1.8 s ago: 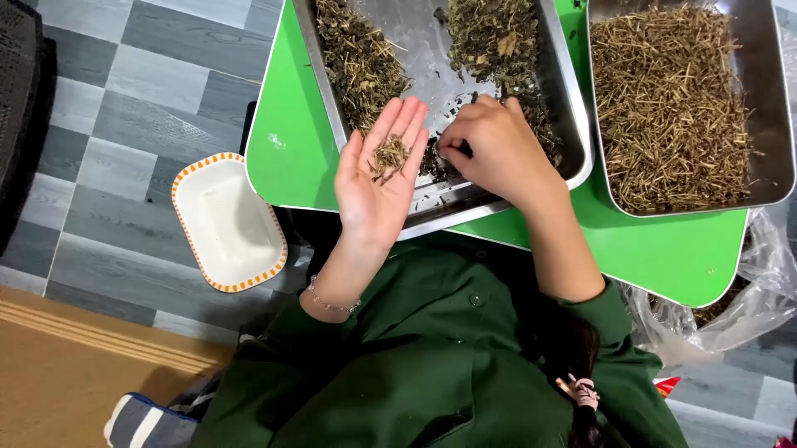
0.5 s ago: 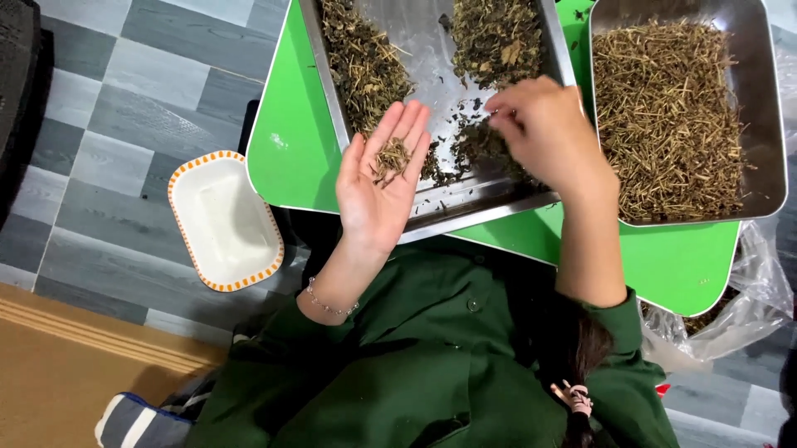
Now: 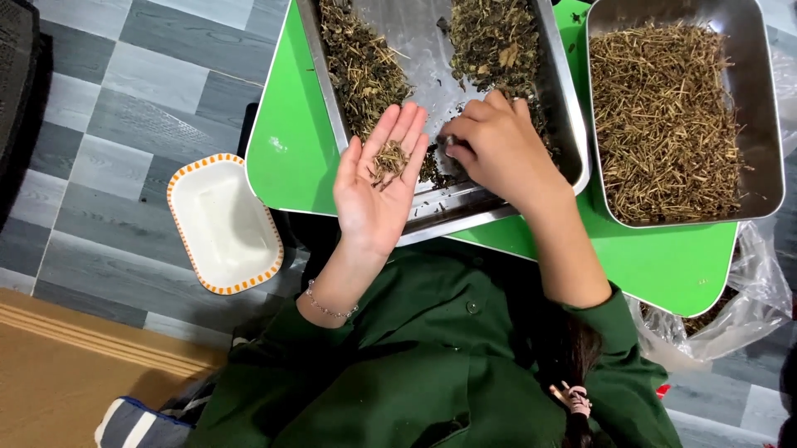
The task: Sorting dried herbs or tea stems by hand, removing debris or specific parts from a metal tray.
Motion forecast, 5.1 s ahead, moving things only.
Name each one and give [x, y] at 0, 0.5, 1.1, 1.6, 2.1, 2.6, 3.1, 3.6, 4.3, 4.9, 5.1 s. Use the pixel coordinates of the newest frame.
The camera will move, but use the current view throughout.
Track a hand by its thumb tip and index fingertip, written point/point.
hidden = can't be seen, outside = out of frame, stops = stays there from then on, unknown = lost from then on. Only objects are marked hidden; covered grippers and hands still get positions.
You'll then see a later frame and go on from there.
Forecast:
small bunch of dried stems: [389, 162] [386, 161] [388, 161] [389, 161] [389, 161] [401, 167] [409, 171] [383, 161] stops
left hand: [352, 135]/[394, 106] [350, 136]/[389, 104] [353, 136]/[392, 104] [352, 136]/[392, 105] [351, 137]/[390, 107] [374, 134]/[418, 112] [384, 138]/[423, 122] [350, 137]/[383, 102] stops
right hand: [451, 151]/[449, 136] [441, 147]/[438, 144] [425, 145]/[433, 147] [447, 142]/[451, 135] [441, 149]/[447, 143] [453, 141]/[450, 130] [427, 146]/[408, 134] [430, 157]/[427, 158] [435, 150]/[441, 150] [471, 145]/[470, 131] [452, 163]/[437, 149]

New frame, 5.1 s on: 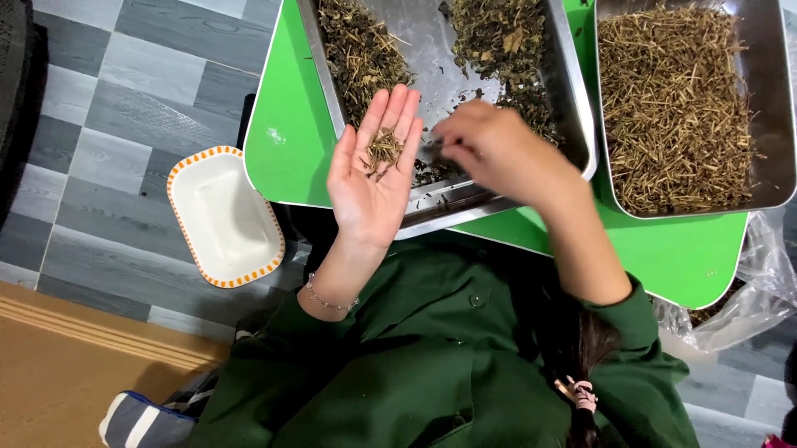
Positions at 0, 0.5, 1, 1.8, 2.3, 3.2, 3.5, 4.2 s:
small bunch of dried stems: [384, 149] [385, 149] [395, 156] [385, 151] [386, 152] [387, 151] [394, 156] [674, 82]
left hand: [351, 127]/[384, 92] [349, 124]/[384, 91] [365, 126]/[406, 98] [354, 127]/[387, 94] [354, 128]/[389, 94] [355, 128]/[388, 94] [367, 128]/[399, 99] [720, 6]/[740, 35]
right hand: [454, 154]/[438, 140] [433, 166]/[438, 155] [410, 148]/[405, 137] [429, 167]/[425, 166] [447, 166]/[437, 161] [436, 164]/[432, 148] [457, 129]/[453, 126] [459, 220]/[471, 210]

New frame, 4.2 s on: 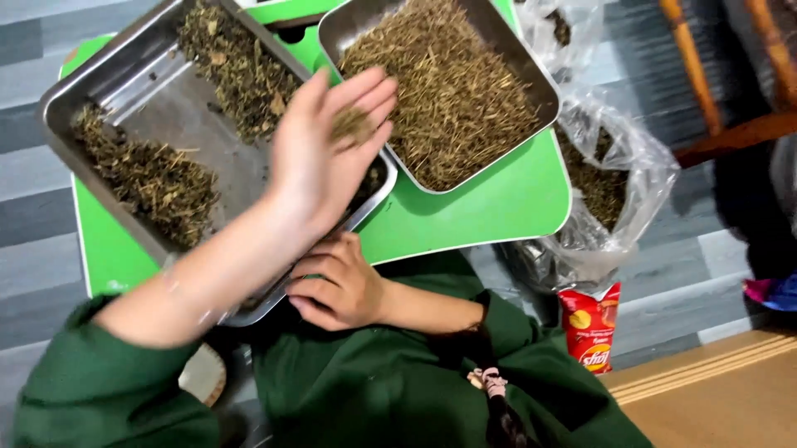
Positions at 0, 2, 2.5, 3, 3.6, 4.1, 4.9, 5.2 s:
right hand: [293, 294]/[290, 283] [290, 217]/[280, 215] [296, 208]/[299, 203] [395, 124]/[392, 119] [411, 125]/[406, 116] [329, 188]/[316, 169] [297, 224]/[297, 219] [275, 233]/[276, 234]

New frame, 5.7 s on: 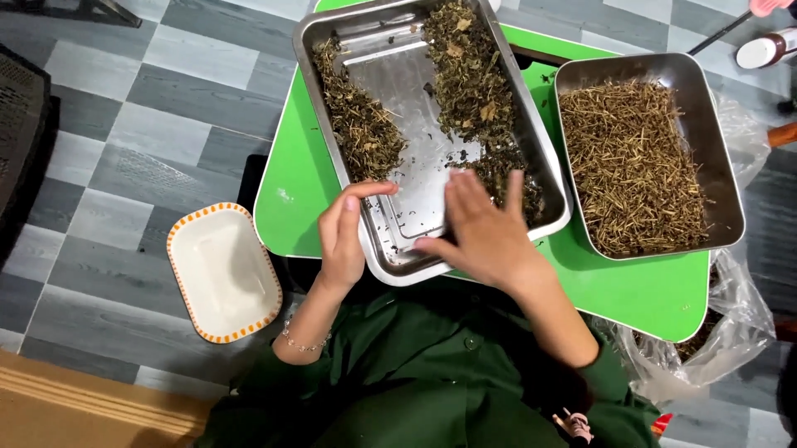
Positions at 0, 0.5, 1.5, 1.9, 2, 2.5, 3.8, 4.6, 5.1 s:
left hand: [348, 195]/[391, 188] [353, 195]/[393, 187] [359, 200]/[398, 190] [358, 200]/[398, 190] [359, 200]/[397, 190] [367, 203]/[397, 191] [354, 207]/[395, 195] stops
right hand: [412, 245]/[447, 190] [433, 267]/[453, 227] [534, 197]/[540, 190] [530, 211]/[540, 203] [531, 215]/[541, 203] [555, 210]/[546, 188] [534, 185]/[534, 183] [526, 174]/[512, 166] [533, 170]/[518, 159]

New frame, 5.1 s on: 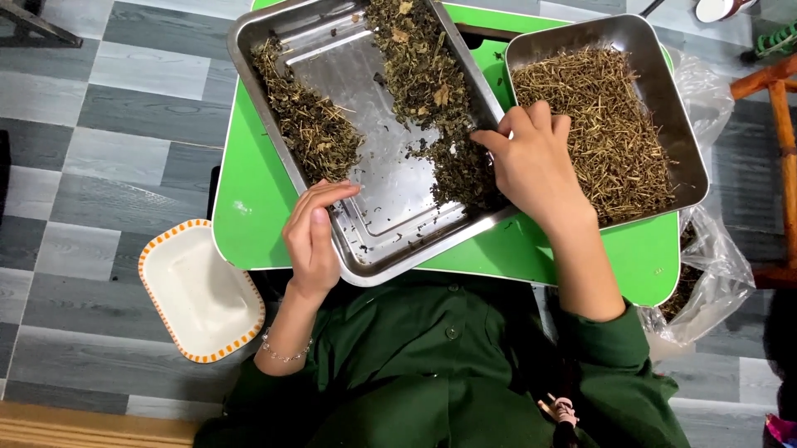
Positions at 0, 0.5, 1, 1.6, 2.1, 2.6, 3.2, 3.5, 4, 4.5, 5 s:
left hand: [313, 209]/[355, 192] [314, 208]/[356, 191] [314, 206]/[356, 189] [316, 206]/[355, 190] [333, 202]/[360, 192] [352, 207]/[368, 195] [358, 209]/[371, 195] [360, 201]/[370, 188] [347, 191]/[353, 177] [228, 185]/[247, 167] [262, 183]/[279, 170]
right hand: [495, 151]/[479, 141] [434, 212]/[427, 196] [400, 225]/[413, 162] [389, 195]/[417, 134] [434, 237]/[457, 182] [430, 278]/[431, 230] [454, 219]/[465, 213] [442, 261]/[443, 233] [471, 265]/[469, 240] [376, 196]/[353, 171] [349, 185]/[341, 174]

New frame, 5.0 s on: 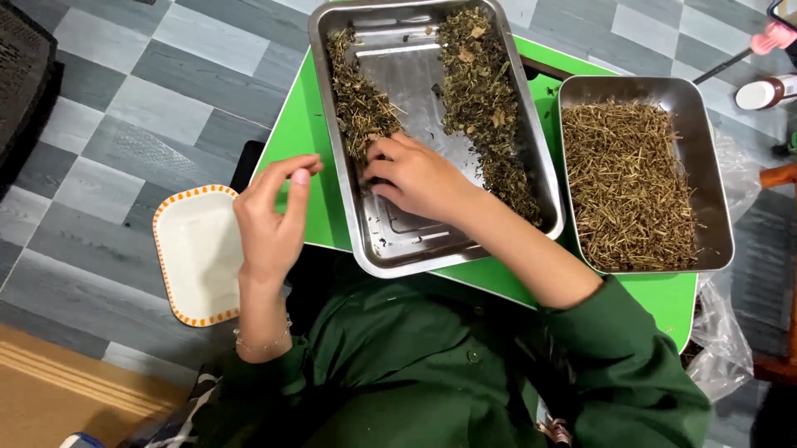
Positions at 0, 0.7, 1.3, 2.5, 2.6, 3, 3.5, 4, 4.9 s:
small clump of dried leaves and stems: [371, 169] [418, 190] hidden [434, 199] stops
left hand: [302, 169]/[320, 160] [350, 187]/[365, 176] [366, 193]/[373, 181] [368, 197]/[376, 185] [372, 200]/[380, 189] [351, 206]/[372, 196] [362, 195]/[391, 163] [331, 187]/[367, 159] [367, 165]/[404, 144]
right hand: [377, 190]/[372, 177] [409, 204]/[399, 183] [381, 223]/[376, 210] [443, 183]/[435, 181] [435, 187]/[432, 184] [440, 184]/[448, 187] [412, 211]/[410, 202] [479, 301]/[476, 294] [486, 321]/[484, 296]

